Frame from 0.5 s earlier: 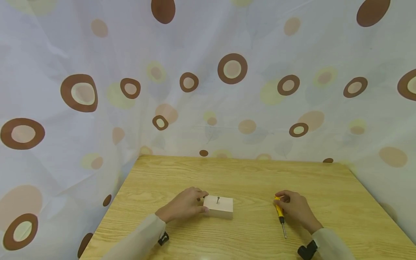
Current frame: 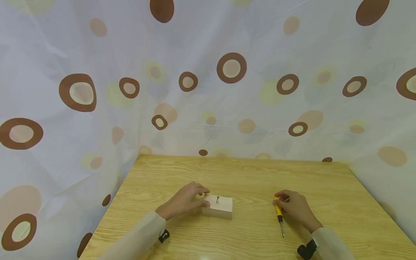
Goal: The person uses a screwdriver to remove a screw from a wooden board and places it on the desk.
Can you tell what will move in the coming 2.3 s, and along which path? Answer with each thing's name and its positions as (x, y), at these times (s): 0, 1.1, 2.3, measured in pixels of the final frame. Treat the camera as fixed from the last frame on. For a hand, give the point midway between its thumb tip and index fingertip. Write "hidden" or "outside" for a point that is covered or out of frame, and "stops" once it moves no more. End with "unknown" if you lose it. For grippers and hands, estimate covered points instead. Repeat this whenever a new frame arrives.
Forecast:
left hand: (215, 196) (223, 196) (223, 196)

